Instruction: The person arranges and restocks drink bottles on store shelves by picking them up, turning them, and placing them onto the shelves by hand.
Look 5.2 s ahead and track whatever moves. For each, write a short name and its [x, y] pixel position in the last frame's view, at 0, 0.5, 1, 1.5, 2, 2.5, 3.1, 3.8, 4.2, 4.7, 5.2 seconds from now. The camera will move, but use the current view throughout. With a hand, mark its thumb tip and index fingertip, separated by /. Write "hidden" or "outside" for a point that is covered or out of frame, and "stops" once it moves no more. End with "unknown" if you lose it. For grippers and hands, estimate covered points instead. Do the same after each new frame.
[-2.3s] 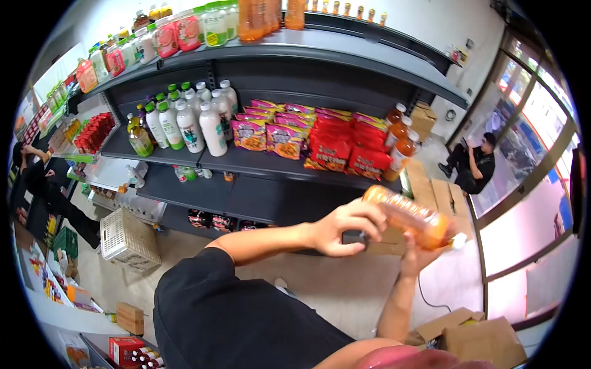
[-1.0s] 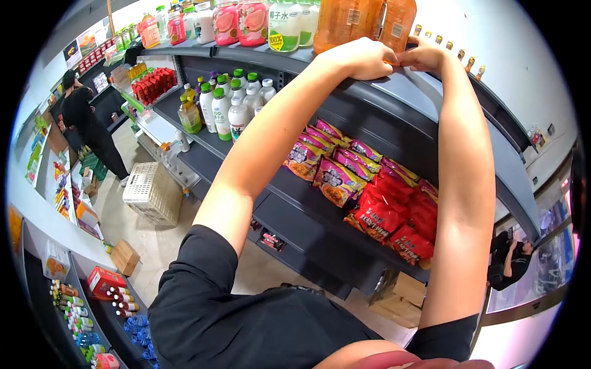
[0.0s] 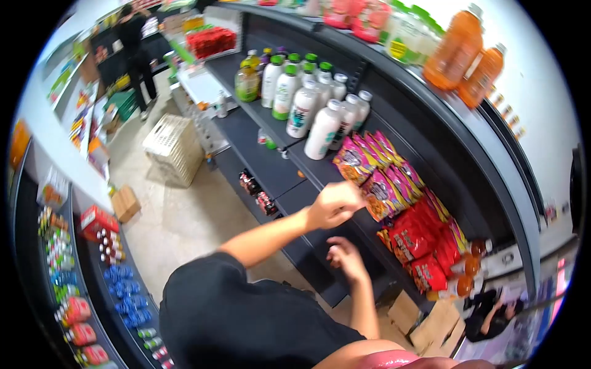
amber tea bottle with white cap: hidden hidden hidden hidden hidden hidden hidden hidden outside outside [310, 350]
left hand: [353, 208]/[355, 207] [206, 318]/[206, 317] [283, 312]/[285, 305] outside outside unknown
right hand: [331, 252]/[329, 247] [308, 281]/[307, 281] [289, 279]/[288, 279] [249, 291]/[249, 291] [214, 308]/[215, 307] [166, 315]/[168, 313] [115, 368]/[114, 367] unknown

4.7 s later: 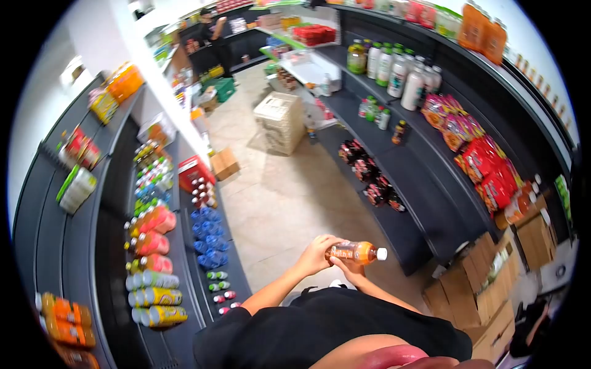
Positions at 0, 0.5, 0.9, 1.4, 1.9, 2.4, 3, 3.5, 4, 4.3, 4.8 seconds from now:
amber tea bottle with white cap: [354, 253] [414, 213] [493, 63] [497, 44] [495, 50] [494, 41] stops
left hand: [335, 260]/[344, 242] [394, 216]/[402, 198] [462, 76]/[461, 49] [481, 55]/[479, 48] [480, 56]/[478, 54] [412, 113]/[412, 110] [317, 343]/[315, 344] [328, 293]/[324, 292] [336, 314]/[333, 311] [299, 355]/[295, 352] unknown
right hand: [332, 261]/[335, 249] [393, 213]/[404, 209] [463, 57]/[472, 53] [483, 43]/[494, 48] [483, 50]/[492, 51] [417, 96]/[416, 94] [388, 226]/[388, 228] [382, 240]/[381, 241] [351, 285]/[351, 284] [312, 302]/[311, 301] outside

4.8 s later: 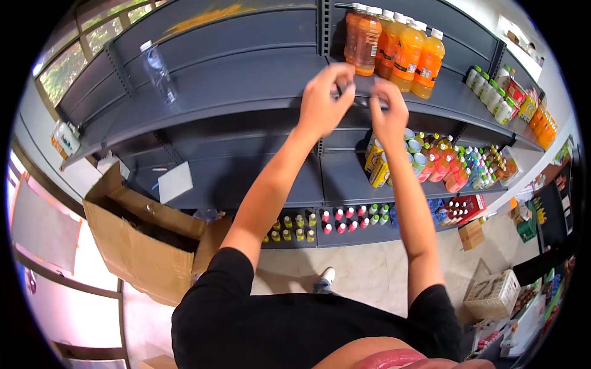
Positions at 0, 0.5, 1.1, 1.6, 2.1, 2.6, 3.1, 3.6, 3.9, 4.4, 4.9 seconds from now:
amber tea bottle with white cap: [367, 42] [365, 38] [357, 44] [365, 78] [365, 257] [353, 322] [381, 368] outside hidden hidden hidden
left hand: [351, 91]/[349, 76] [362, 74]/[340, 47] [362, 74]/[352, 47] [379, 85]/[384, 63] [356, 265]/[365, 261] [333, 322]/[336, 325] [364, 357]/[369, 361] outside outside unknown
right hand: [372, 100]/[373, 92] [363, 62]/[365, 52] [361, 61]/[377, 45] [370, 79]/[389, 67] [354, 252]/[371, 251] [347, 315]/[353, 319] [386, 364]/outside outside unknown

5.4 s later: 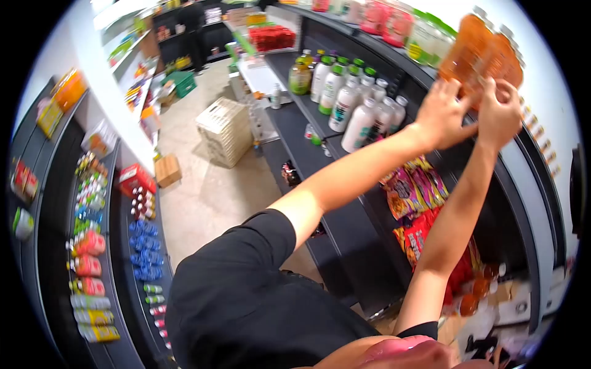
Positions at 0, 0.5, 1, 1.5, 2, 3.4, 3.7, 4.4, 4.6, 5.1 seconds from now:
amber tea bottle with white cap: [492, 66] [480, 73] stops
amber tea bottle with white cap: hidden hidden hidden hidden hidden hidden hidden [122, 300] [161, 279] [187, 239]
left hand: [478, 128]/[474, 96] [287, 196]/[286, 187] [241, 341]/[244, 342] [202, 307]/[202, 307] [207, 304]/[209, 303] unknown
right hand: [488, 77]/[496, 80] [295, 171]/[298, 170] [308, 278]/[310, 279] [244, 254]/[246, 253] [209, 279]/[211, 278] [85, 346]/[86, 346] unknown

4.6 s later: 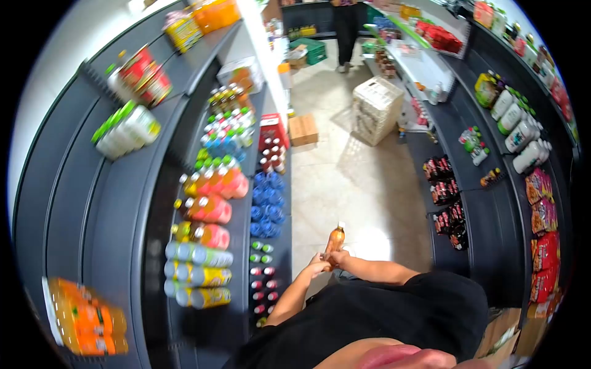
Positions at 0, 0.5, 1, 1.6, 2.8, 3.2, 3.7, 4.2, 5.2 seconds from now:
amber tea bottle with white cap: [334, 244] [383, 207] [418, 160] [467, 72] [491, 18] [495, 22] [503, 30] stops
left hand: [334, 264]/[328, 256] [379, 225]/[383, 218] [410, 172]/[409, 167] [460, 80]/[464, 71] [493, 26]/[496, 26] [496, 28]/[498, 28] [506, 37]/[506, 36] [506, 37]/[504, 31] [443, 90]/[445, 93]
right hand: [324, 253]/[328, 253] [371, 218]/[371, 215] [408, 165]/[410, 167] [458, 78]/[467, 77] [489, 18]/[497, 22] [494, 23]/[502, 26] [500, 26]/[503, 26] [504, 29]/[509, 35] [467, 91]/[464, 92]

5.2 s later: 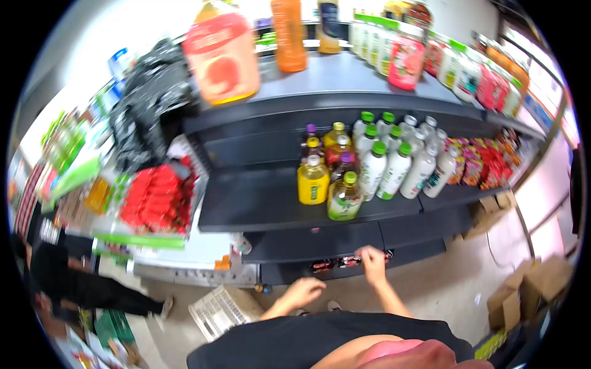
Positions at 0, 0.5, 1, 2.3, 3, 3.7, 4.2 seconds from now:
left hand: [320, 290]/[324, 285] [383, 290]/[390, 287] [461, 349]/[465, 351] [519, 334]/[520, 336] unknown
right hand: [362, 258]/[358, 262] [393, 335]/[389, 337] outside outside outside outside unknown

